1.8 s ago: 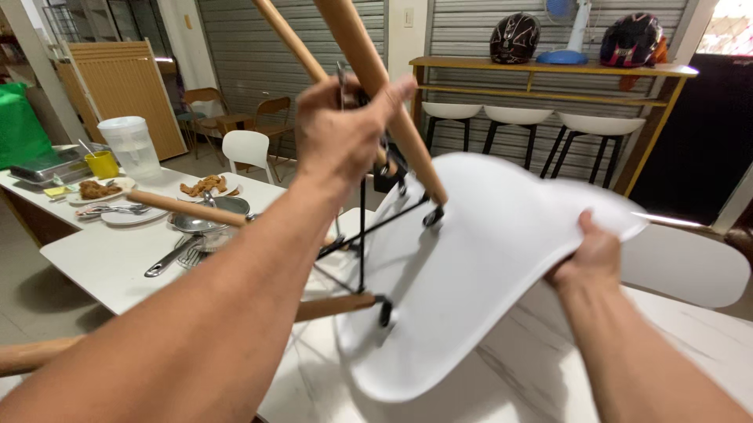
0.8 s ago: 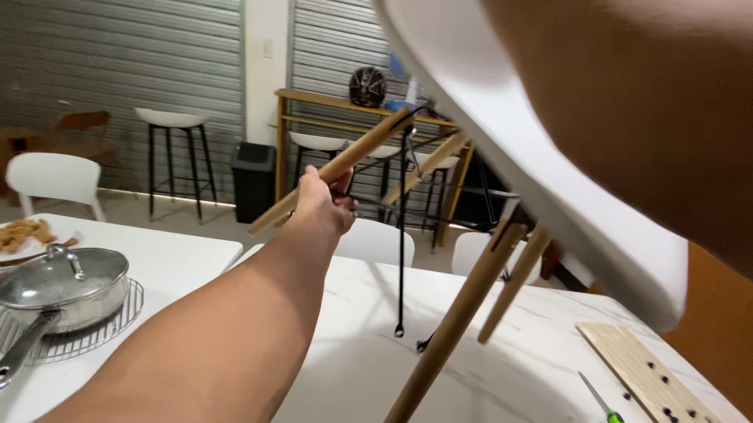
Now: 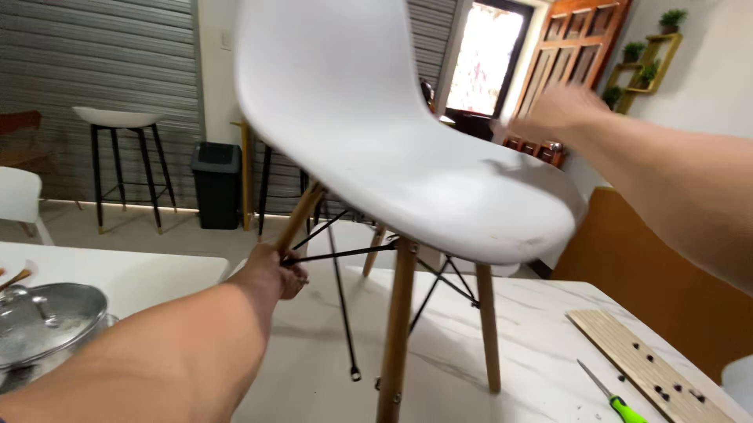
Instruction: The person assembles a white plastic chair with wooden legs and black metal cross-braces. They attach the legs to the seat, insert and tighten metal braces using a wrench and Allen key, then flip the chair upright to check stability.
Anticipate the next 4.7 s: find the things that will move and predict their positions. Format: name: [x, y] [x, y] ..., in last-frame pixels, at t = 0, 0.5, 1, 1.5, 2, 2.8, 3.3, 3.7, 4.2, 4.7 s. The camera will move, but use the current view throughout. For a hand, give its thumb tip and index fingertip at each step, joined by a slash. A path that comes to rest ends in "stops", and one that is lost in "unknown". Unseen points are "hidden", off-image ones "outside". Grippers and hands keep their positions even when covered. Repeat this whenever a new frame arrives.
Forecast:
white plastic chair with wooden legs: [394, 182] [412, 189] [392, 177] [380, 170] [385, 174] [391, 169] [384, 171] [388, 171] [383, 178] [406, 172]
small metal wrench: hidden [298, 261] [186, 189] [178, 127] [194, 120] [231, 195] [251, 236] [256, 236] hidden hidden
left hand: [279, 249]/[285, 252] [320, 216]/[318, 238] [212, 169]/[261, 162] [226, 124]/[226, 142] [214, 120]/[220, 139] [275, 217]/[270, 235] [280, 221]/[281, 229] [282, 219]/[279, 245] [272, 214]/[278, 251] [317, 274]/[308, 269]
right hand: [496, 134]/[544, 127] [557, 165]/[564, 190] [563, 158]/[546, 175] [495, 190]/[479, 199] [477, 188]/[469, 218] [525, 186]/[500, 232] [517, 159]/[523, 178] [524, 164]/[544, 186] [532, 171]/[537, 187] [552, 159]/[540, 175]

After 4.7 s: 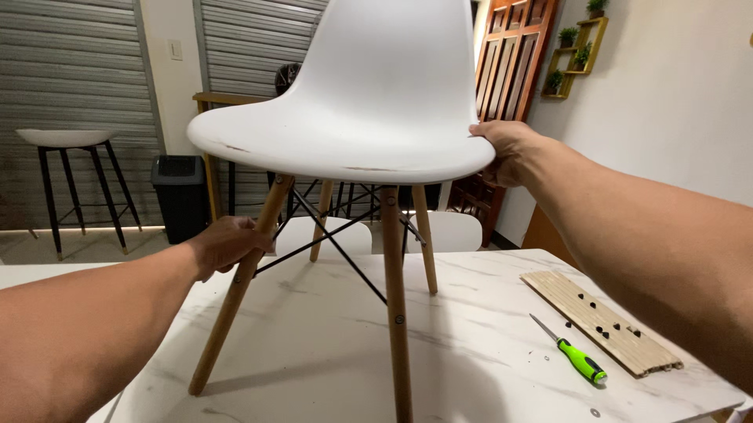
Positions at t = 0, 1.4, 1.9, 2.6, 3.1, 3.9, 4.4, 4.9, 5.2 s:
white plastic chair with wooden legs: [347, 147] [363, 139] [368, 138] [368, 132] [368, 129] stops
left hand: [275, 248]/[267, 246] [283, 278]/[265, 261] [285, 278]/[275, 270] [284, 275]/[276, 270] [283, 271]/[278, 266] [282, 272]/[276, 263] stops
right hand: [473, 125]/[466, 140] [502, 122]/[486, 140] [504, 121]/[493, 139] [512, 120]/[513, 147] [514, 119]/[509, 139] [512, 120]/[509, 139] [516, 119]/[509, 138] stops

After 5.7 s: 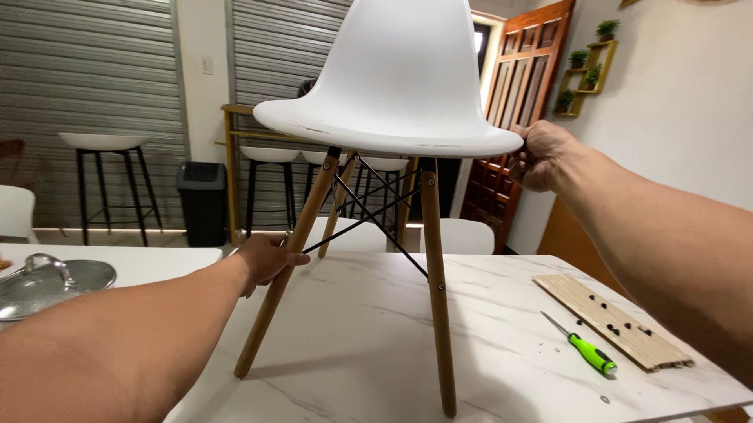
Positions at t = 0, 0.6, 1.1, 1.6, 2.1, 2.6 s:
white plastic chair with wooden legs: [391, 130] [368, 130] [358, 123] stops
small metal wrench: [282, 243] [271, 251] [260, 256] stops
left hand: [308, 259]/[301, 255] [304, 263]/[290, 262] [294, 268]/[280, 269] stops
right hand: [517, 126]/[511, 138] [474, 120]/[474, 128] [456, 112]/[458, 120] stops

